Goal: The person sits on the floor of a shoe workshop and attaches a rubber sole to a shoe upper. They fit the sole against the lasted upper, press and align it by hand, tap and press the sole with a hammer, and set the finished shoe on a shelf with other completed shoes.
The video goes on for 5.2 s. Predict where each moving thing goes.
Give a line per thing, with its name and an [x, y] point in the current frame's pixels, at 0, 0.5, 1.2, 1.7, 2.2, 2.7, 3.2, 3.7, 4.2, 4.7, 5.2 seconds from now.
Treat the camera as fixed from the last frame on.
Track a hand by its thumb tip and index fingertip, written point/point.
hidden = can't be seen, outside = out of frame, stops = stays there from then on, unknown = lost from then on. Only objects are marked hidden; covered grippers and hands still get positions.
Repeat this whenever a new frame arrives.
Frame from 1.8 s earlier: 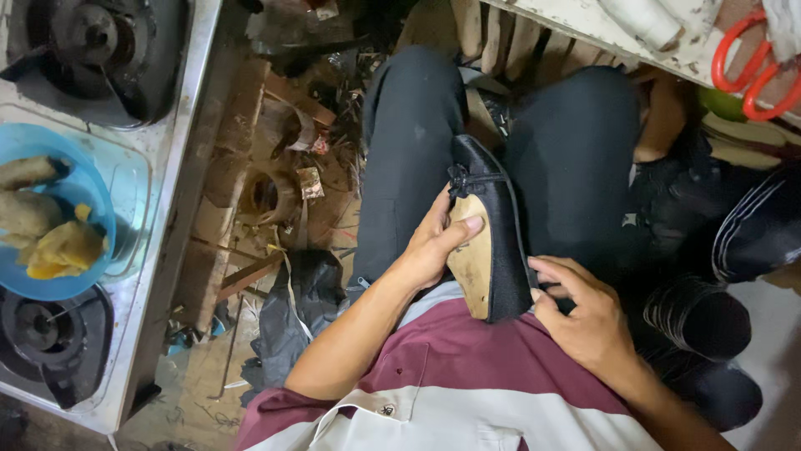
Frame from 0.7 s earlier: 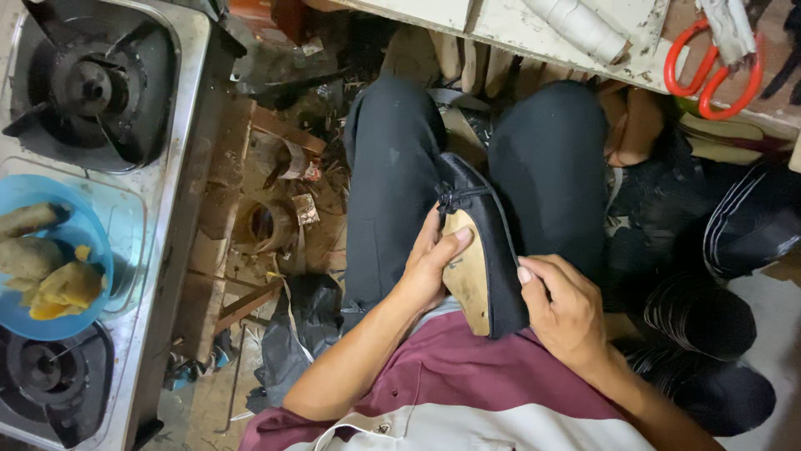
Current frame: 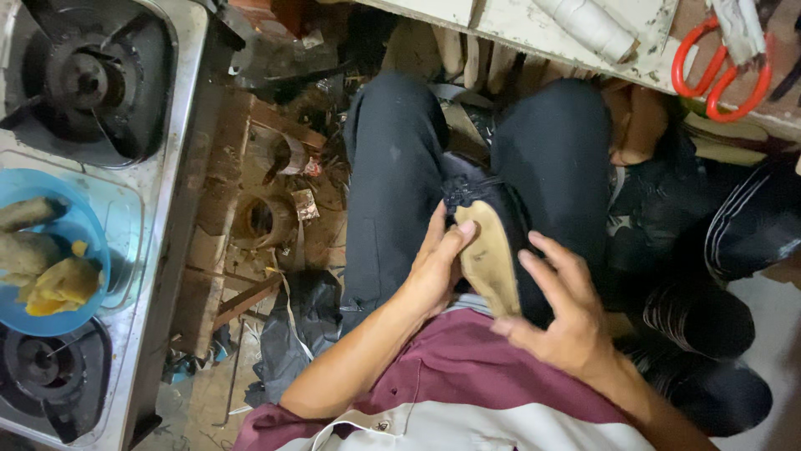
black bow shoe with sole on wooden last: [491, 251] [541, 226] [528, 220] [522, 217] [507, 211] [511, 268] [481, 228] outside outside outside outside
left hand: [467, 226]/[459, 195] [501, 262]/[486, 187] [491, 283]/[484, 186] [475, 290]/[480, 189] [456, 240]/[460, 167] [435, 254]/[454, 193] [433, 170]/[435, 147] [431, 114]/[431, 94] [390, 82]/[389, 73] [374, 86]/[371, 79] [332, 96]/[325, 85]
right hand: [507, 307]/[529, 254] [592, 261]/[564, 206] [558, 258]/[540, 207] [541, 254]/[537, 204] [509, 292]/[537, 229] [523, 318]/[519, 307] [525, 299]/[526, 255] outside outside outside outside

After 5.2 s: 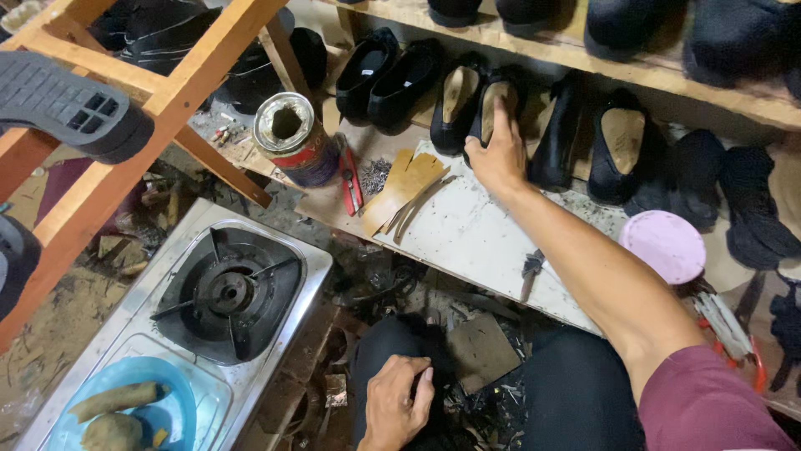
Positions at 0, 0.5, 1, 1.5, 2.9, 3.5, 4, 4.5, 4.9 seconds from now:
black lasted shoe upper with tan bottom strip: [558, 135] [558, 135] [559, 149] outside outside outside outside outside outside
left hand: [428, 373]/[425, 365] [423, 380]/[421, 373] [432, 397]/[428, 391] [441, 438]/[452, 398] [478, 429]/[511, 412] [503, 436]/[529, 424] outside/[512, 435] outside outside
right hand: [466, 134]/[500, 83] [494, 141]/[515, 95] [560, 148]/[575, 111] outside outside outside outside outside outside

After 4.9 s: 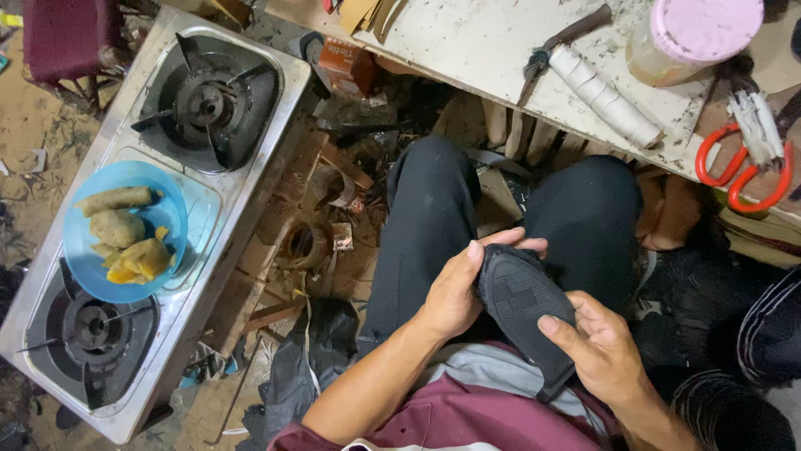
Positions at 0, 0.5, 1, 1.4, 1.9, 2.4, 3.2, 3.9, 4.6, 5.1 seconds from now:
black lasted shoe upper with tan bottom strip: [513, 301] [508, 307] [489, 316] [493, 323] [491, 325] [487, 329] [500, 334] [504, 334] [541, 255] [533, 233]
black rubber sole: [532, 313] [523, 322] [497, 337] [491, 343] [474, 356] [478, 352] [492, 358] [501, 358] [535, 288] [528, 253]
left hand: [475, 241]/[521, 232] [492, 289]/[497, 242] [457, 309]/[463, 273] [456, 325]/[461, 299] [433, 330]/[427, 322] [454, 325]/[446, 312] [450, 325]/[454, 310] [485, 341]/[475, 320] [507, 299]/[503, 268] [519, 222]/[516, 208]
right hand: [547, 322]/[540, 311] [537, 332]/[534, 321] [506, 345]/[511, 333] [498, 351]/[505, 345] [495, 365]/[512, 369] [503, 369]/[505, 356] [551, 386]/[548, 360] [545, 379]/[543, 362] [559, 272]/[561, 246] [548, 254]/[560, 235]

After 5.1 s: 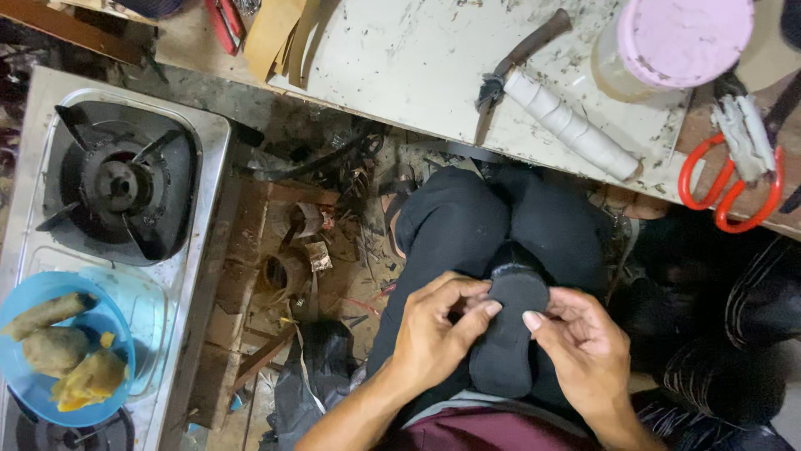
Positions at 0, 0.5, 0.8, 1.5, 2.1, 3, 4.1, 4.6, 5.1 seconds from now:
black lasted shoe upper with tan bottom strip: [511, 307] [510, 307] [521, 345] [544, 429] [503, 396] [535, 423] [549, 407] [494, 394] [479, 362]
black rubber sole: [508, 332] [507, 332] [506, 381] outside [522, 359] [590, 420] outside [584, 353] [648, 339]
left hand: [493, 310]/[488, 290] [485, 295]/[484, 280] [512, 313]/[515, 272] outside [519, 399]/[494, 282] outside/[552, 348] [550, 431]/[558, 348] [477, 365]/[486, 309] [458, 277]/[471, 271]
right hand: [530, 320]/[540, 295] [524, 326]/[535, 297] [523, 400]/[526, 385] [600, 390]/[558, 339] [526, 401]/[538, 328] [554, 449]/[595, 378] outside [569, 362]/[594, 327] [673, 349]/[677, 333]

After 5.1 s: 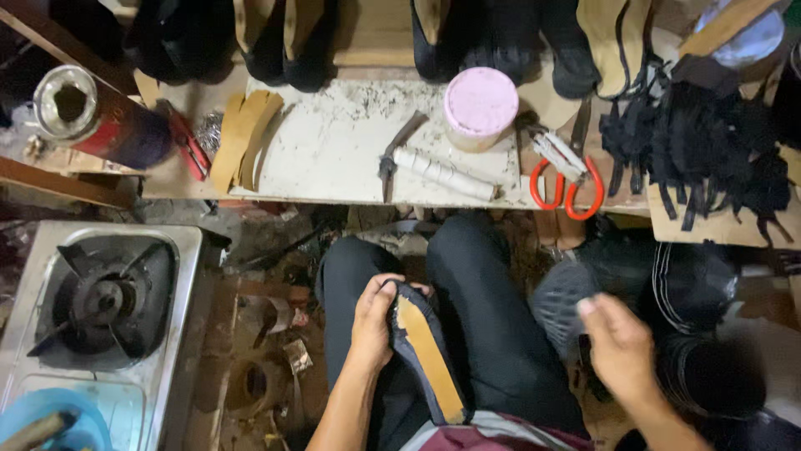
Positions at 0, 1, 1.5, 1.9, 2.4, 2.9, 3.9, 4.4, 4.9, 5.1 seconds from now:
black lasted shoe upper with tan bottom strip: [428, 355] [408, 307] [418, 305] [420, 322] [439, 353] [443, 348] [437, 351] [431, 365] [420, 376] [418, 376]
black rubber sole: [566, 307] [557, 24] hidden hidden hidden hidden hidden hidden hidden hidden
black rubber sole: hidden [511, 17] [502, 39] [507, 163] [514, 300] [532, 341] [470, 360] [446, 382] [429, 401] [426, 401]
left hand: [392, 285]/[403, 279] [384, 275]/[395, 268] [379, 259]/[392, 251] [379, 266]/[388, 257] [391, 297]/[397, 285] [377, 310]/[409, 280] [420, 334]/[419, 293] [395, 362]/[397, 330] [376, 392]/[374, 368] [380, 397]/[376, 371]
right hand: [582, 306]/[586, 296] [541, 28]/[567, 9] [472, 52]/[489, 27] unknown

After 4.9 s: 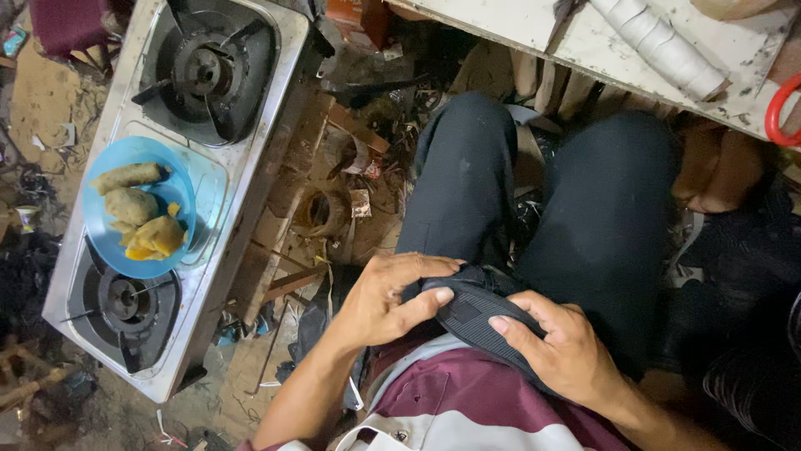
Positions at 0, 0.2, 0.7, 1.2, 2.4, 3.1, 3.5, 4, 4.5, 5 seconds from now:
black lasted shoe upper with tan bottom strip: [494, 301] [492, 299] [483, 296] [487, 298] [541, 224] [556, 206] [556, 200] [556, 240] [547, 269] [499, 297]
black rubber sole: [491, 326] [486, 324] [478, 321] [475, 331] [550, 258] [545, 239] [546, 232] [543, 272] [552, 291] [494, 311]
left hand: [446, 299]/[451, 273] [447, 304]/[451, 277] [446, 297]/[447, 278] [444, 309]/[436, 290] [506, 285]/[503, 256] [545, 199]/[541, 178] [556, 188]/[556, 142] [559, 239]/[569, 197] [555, 282]/[558, 231] [509, 311]/[509, 278]
right hand: [497, 321]/[501, 313] [494, 319]/[498, 310] [480, 318]/[486, 309] [480, 328]/[503, 332] [592, 241]/[605, 206] [577, 220]/[592, 195] [578, 217]/[597, 194] [573, 264]/[590, 236] [558, 294]/[583, 273] [515, 315]/[534, 292]

